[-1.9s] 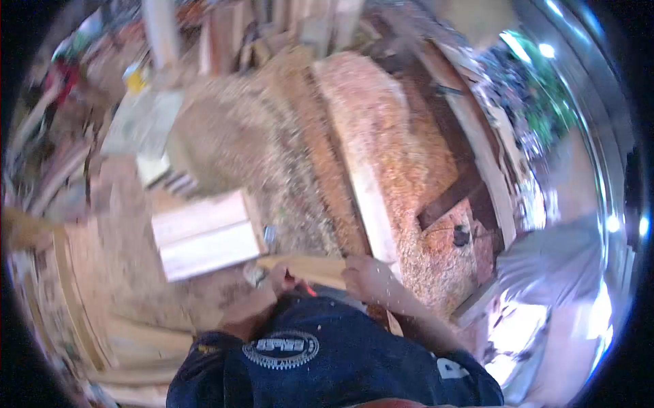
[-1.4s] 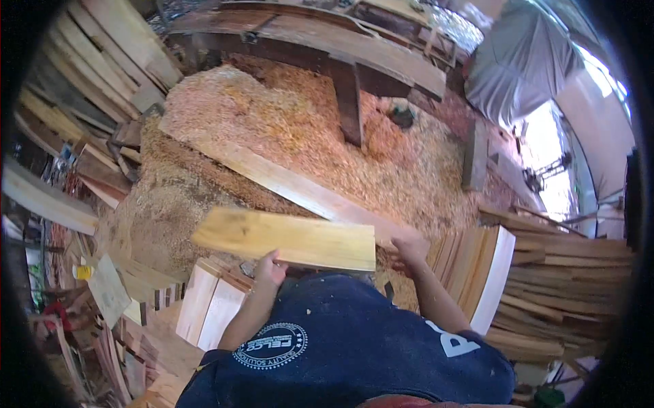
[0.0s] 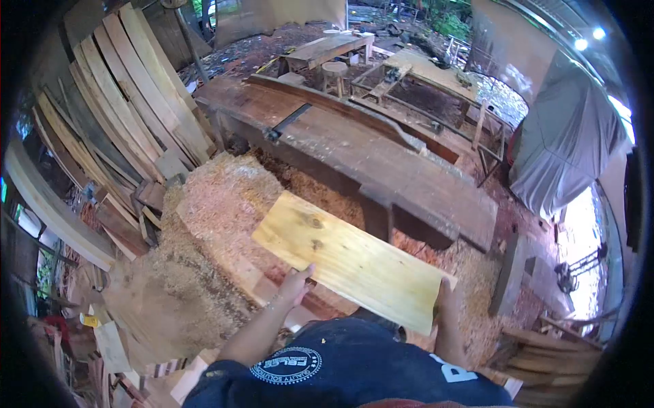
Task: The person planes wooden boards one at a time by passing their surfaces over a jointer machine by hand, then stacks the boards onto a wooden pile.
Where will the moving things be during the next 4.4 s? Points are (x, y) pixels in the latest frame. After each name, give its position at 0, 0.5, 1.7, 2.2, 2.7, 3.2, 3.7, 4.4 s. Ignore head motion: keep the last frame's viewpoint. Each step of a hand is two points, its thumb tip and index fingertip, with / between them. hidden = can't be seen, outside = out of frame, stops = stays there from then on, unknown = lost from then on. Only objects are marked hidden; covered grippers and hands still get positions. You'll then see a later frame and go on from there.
light yellow wooden board: (349, 260) (439, 249) (375, 146) (378, 142) (361, 133) (344, 128) (340, 128) (330, 121)
left hand: (312, 266)/(314, 261) (422, 235)/(418, 238) (367, 137)/(355, 130) (363, 135)/(352, 128) (350, 130)/(340, 123) (336, 121)/(325, 116) (331, 121)/(321, 115) (318, 115)/(310, 110)
right hand: (446, 278)/(447, 280) (486, 290)/(489, 298) (418, 168)/(428, 170) (408, 166)/(409, 158) (393, 151)/(389, 147) (374, 143)/(371, 139) (368, 143)/(369, 133) (352, 134)/(353, 126)

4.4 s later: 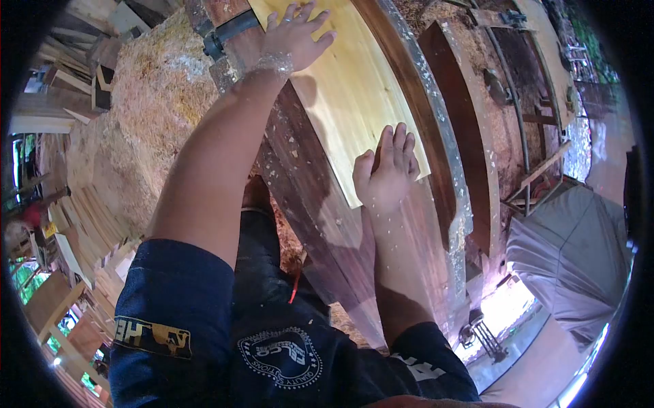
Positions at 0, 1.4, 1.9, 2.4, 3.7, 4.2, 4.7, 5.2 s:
light yellow wooden board: (347, 73) hidden hidden hidden outside outside (333, 263) (363, 302)

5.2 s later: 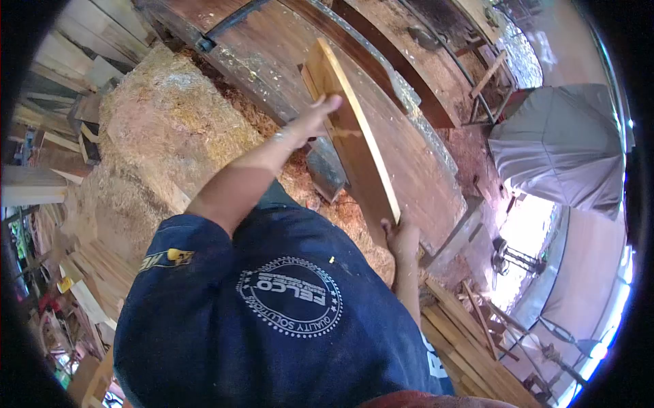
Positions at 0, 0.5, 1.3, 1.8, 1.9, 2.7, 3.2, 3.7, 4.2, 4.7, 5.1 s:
light yellow wooden board: (353, 133) (314, 110) (352, 45) (396, 66) (389, 60) (283, 120) (363, 119) (340, 77) (337, 75) (312, 54) (307, 50)
left hand: (341, 104)/(319, 100) (275, 89)/(303, 91) (355, 31)/(377, 42) (391, 33)/(416, 52) (378, 23)/(410, 36) (189, 116)/(188, 100) (340, 93)/(333, 72) (333, 78)/(319, 56) (327, 62)/(316, 47) (300, 38)/(290, 26) (294, 34)/(285, 24)
right hand: (387, 222)/(395, 210) (367, 208)/(374, 196) (364, 178)/(375, 160) (368, 176)/(376, 159) (367, 175)/(375, 157) (363, 149)/(380, 148) (401, 195)/(408, 207) (384, 146)/(395, 157) (376, 124)/(382, 112) (347, 96)/(352, 84) (341, 89)/(347, 75)

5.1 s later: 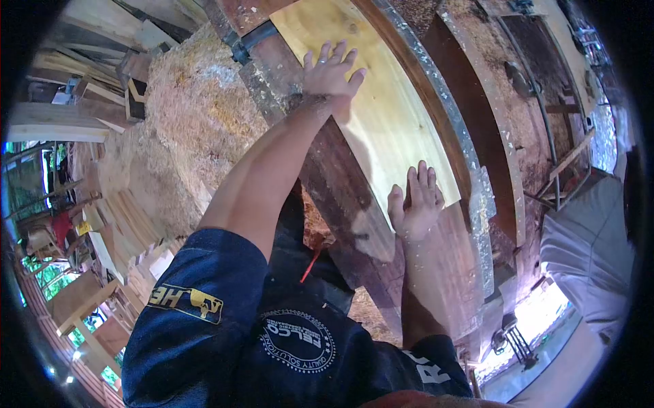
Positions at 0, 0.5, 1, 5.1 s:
light yellow wooden board: (373, 107) (366, 91) (355, 69) hidden
left hand: (361, 72)/(352, 50) (351, 57)/(344, 37) (340, 42)/(334, 23) unknown
right hand: (400, 189)/(417, 169) (389, 169)/(415, 150) (379, 146)/(403, 127) unknown

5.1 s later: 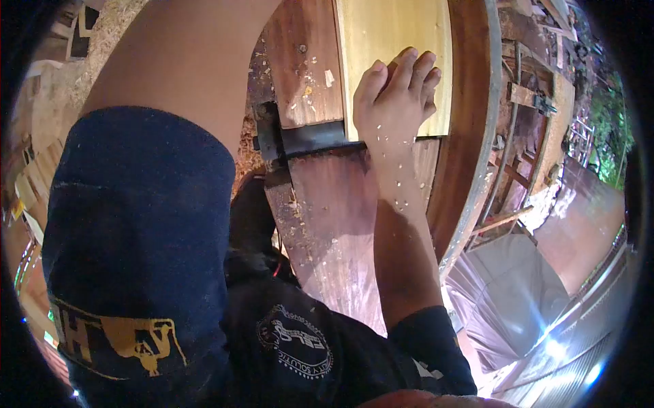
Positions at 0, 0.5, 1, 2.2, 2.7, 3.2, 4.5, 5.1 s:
light yellow wooden board: hidden hidden hidden hidden (376, 182) (391, 368) (356, 359) (338, 338)

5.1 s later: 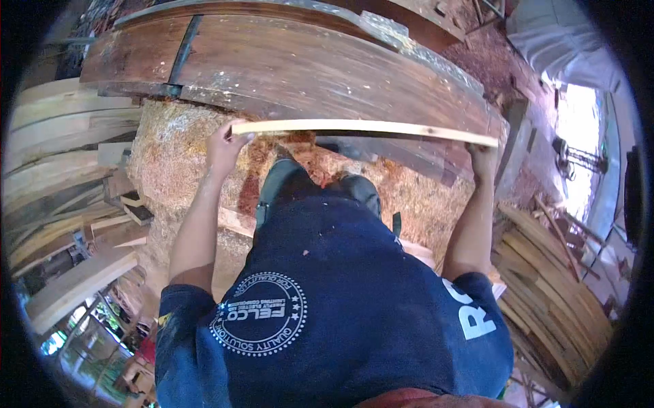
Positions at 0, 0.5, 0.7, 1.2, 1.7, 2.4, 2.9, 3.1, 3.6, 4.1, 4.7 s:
light yellow wooden board: (368, 129) (371, 97) (365, 97) (300, 49) (289, 48) (258, 40) (252, 38) (248, 39) (234, 33) (221, 33) (200, 34)
left hand: (251, 134)/(245, 123) (288, 76)/(274, 63) (317, 117)/(305, 92) (257, 69)/(240, 56) (296, 56)/(276, 45) (260, 41)/(242, 36) (253, 39)/(236, 35) (247, 38)/(230, 34) (232, 36)/(217, 33) (214, 34)/(206, 28) (189, 35)/(184, 29)
right hand: (467, 142)/(474, 135) (459, 144)/(464, 141) (451, 150)/(461, 156) (396, 103)/(407, 113) (360, 83)/(361, 66) (318, 68)/(318, 56) (309, 67)/(310, 54) (302, 66)/(303, 52) (281, 60)/(283, 48) (255, 56)/(259, 43) (224, 52)/(228, 39)

